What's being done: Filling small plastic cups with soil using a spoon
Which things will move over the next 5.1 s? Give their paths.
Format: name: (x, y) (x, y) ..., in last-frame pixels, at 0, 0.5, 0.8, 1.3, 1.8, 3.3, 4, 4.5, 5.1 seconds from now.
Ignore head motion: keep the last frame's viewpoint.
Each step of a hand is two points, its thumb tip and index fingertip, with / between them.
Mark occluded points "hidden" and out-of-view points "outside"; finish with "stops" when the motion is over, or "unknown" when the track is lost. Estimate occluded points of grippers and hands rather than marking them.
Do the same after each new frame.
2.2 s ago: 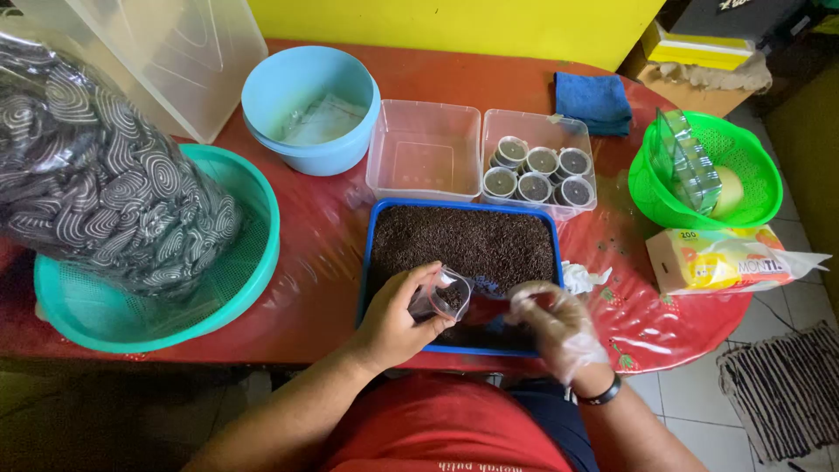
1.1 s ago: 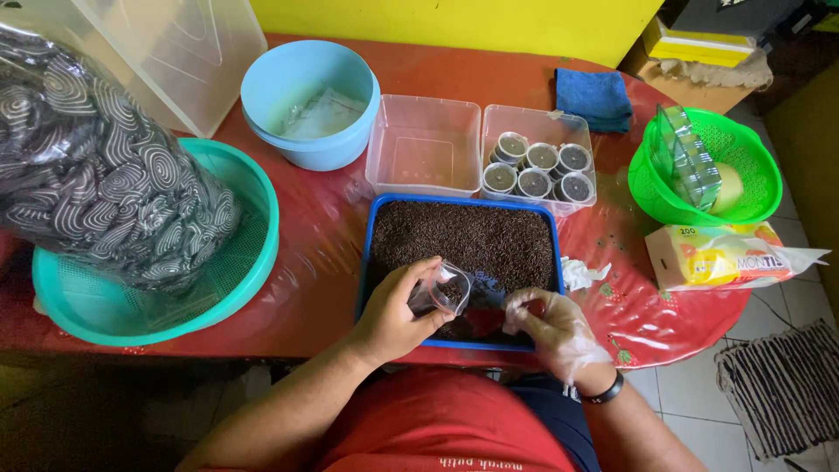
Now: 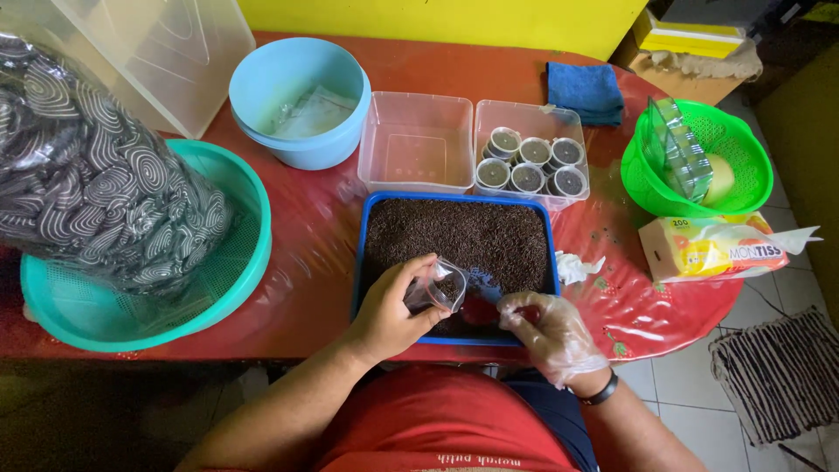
red plastic spoon: (490, 312) (516, 274) (517, 260) (484, 317) (515, 268) (513, 256) (502, 272) (508, 260) (494, 281)
right hand: (509, 315)/(502, 314) (551, 273)/(543, 265) (549, 282)/(549, 267) (501, 320)/(494, 317) (548, 280)/(547, 272) (531, 274)/(534, 264) (526, 266)/(524, 264) (525, 274)/(528, 268) (515, 277)/(515, 272)

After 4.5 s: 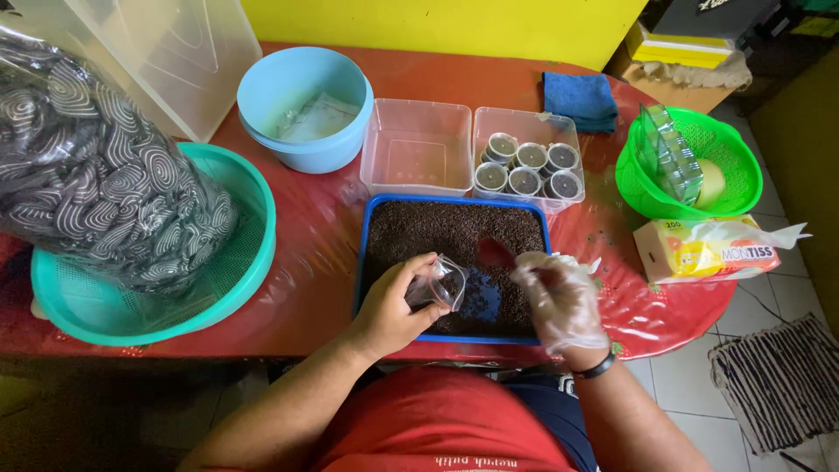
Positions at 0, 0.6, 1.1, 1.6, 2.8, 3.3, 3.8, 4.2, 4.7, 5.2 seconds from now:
red plastic spoon: (503, 258) (491, 280) (506, 254) (474, 294) (489, 282) (512, 254) (483, 301) (508, 266) (474, 306) (510, 266)
right hand: (520, 271)/(523, 265) (511, 276)/(510, 271) (526, 275)/(530, 265) (483, 296)/(481, 290) (503, 284)/(499, 278) (531, 272)/(532, 265) (499, 299)/(496, 295) (533, 287)/(533, 279) (487, 323)/(485, 313) (535, 281)/(534, 275)

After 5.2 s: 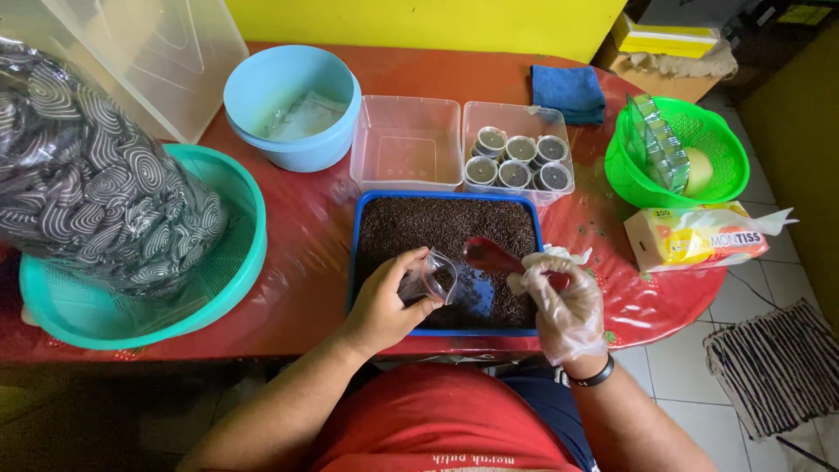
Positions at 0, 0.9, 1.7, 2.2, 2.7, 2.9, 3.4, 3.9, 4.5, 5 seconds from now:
small clear plastic zip bag: (430, 278) (409, 269) (410, 281) (404, 274) (400, 270) (401, 271) (408, 271) (418, 274) stops
red plastic spoon: (502, 260) (487, 271) (484, 274) (485, 273) (486, 274) (477, 279) (482, 274) (468, 258) (476, 282) (483, 276)
left hand: (441, 302)/(426, 252) (421, 278)/(405, 244) (404, 275)/(392, 268) (396, 270)/(382, 271) (424, 304)/(377, 225) (423, 303)/(386, 229) (425, 294)/(412, 244) (445, 297)/(430, 243) (433, 315)/(414, 244) (431, 312)/(415, 243)
right hand: (527, 274)/(526, 268) (503, 278)/(499, 272) (503, 280)/(496, 274) (502, 279)/(496, 272) (503, 278)/(498, 273) (491, 287)/(487, 283) (511, 269)/(504, 268) (499, 246)/(494, 241) (497, 288)/(491, 284) (514, 264)/(511, 261)

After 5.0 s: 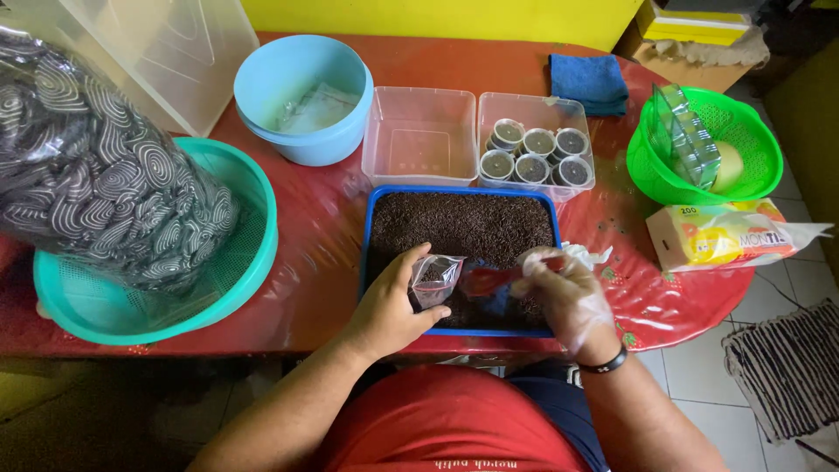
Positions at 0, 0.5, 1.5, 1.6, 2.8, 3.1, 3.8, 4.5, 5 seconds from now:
red plastic spoon: (498, 278) (472, 260) (482, 295) (483, 294) (526, 241) (498, 289) (497, 294) (501, 285) (485, 263)
left hand: (444, 314)/(428, 243) (447, 314)/(430, 245) (425, 289)/(420, 258) (422, 286)/(422, 270) (409, 267)/(412, 276) (409, 267)/(409, 277) (430, 291)/(392, 229) (445, 296)/(439, 267) (458, 295)/(445, 254)
right hand: (530, 266)/(528, 262) (504, 255)/(491, 253) (498, 289)/(492, 284) (499, 287)/(498, 281) (554, 251)/(554, 248) (520, 289)/(517, 289) (518, 295)/(510, 293) (532, 278)/(524, 277) (529, 282)/(519, 279)

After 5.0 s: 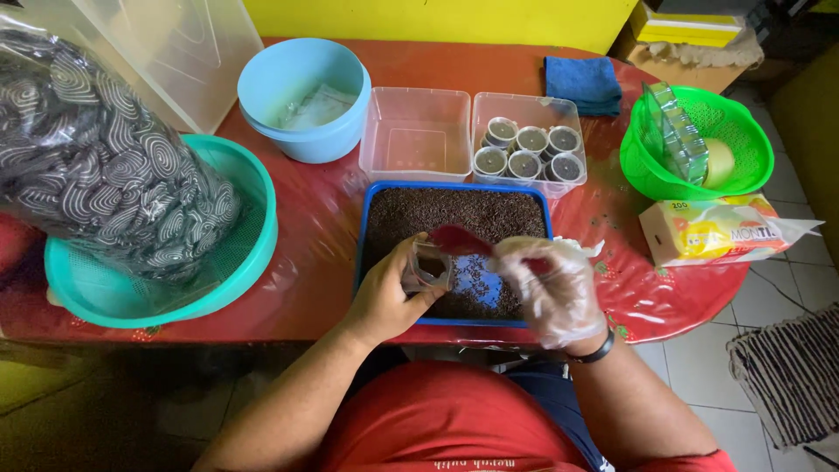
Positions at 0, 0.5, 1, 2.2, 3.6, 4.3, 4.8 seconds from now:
red plastic spoon: (472, 244) (492, 291) (497, 281) (475, 295) (480, 299) (478, 244) (479, 292)
left hand: (448, 278)/(436, 239) (440, 285)/(422, 235) (443, 288)/(421, 233) stops
right hand: (515, 263)/(505, 258) (516, 291)/(507, 290) (526, 273)/(521, 268) (493, 300)/(488, 298) (500, 299)/(493, 298) (519, 251)/(512, 247) (500, 295)/(494, 289)

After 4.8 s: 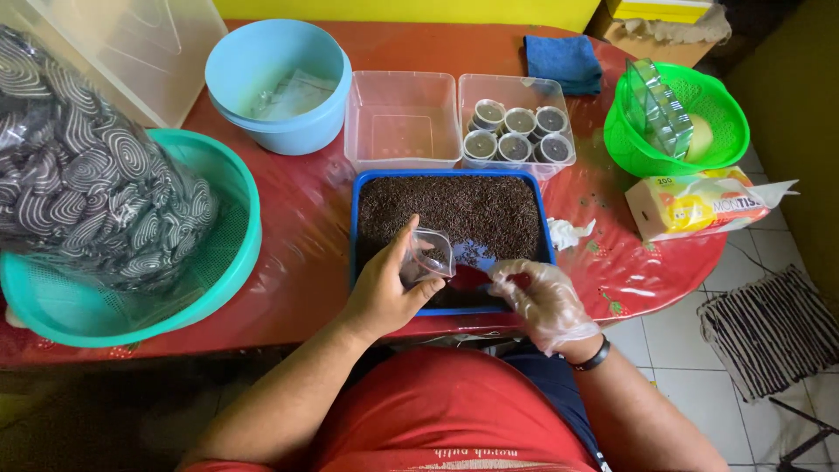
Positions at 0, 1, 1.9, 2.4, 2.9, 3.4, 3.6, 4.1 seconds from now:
red plastic spoon: (478, 279) (470, 231) (472, 283) (481, 264) (475, 274) (479, 234) (479, 229) (467, 269)
right hand: (500, 281)/(493, 275) (513, 247)/(502, 238) (489, 278)/(482, 277) (499, 259)/(494, 257) (494, 269)/(487, 266) (518, 237)/(510, 241) (515, 238)/(506, 245) (484, 279)/(480, 272)

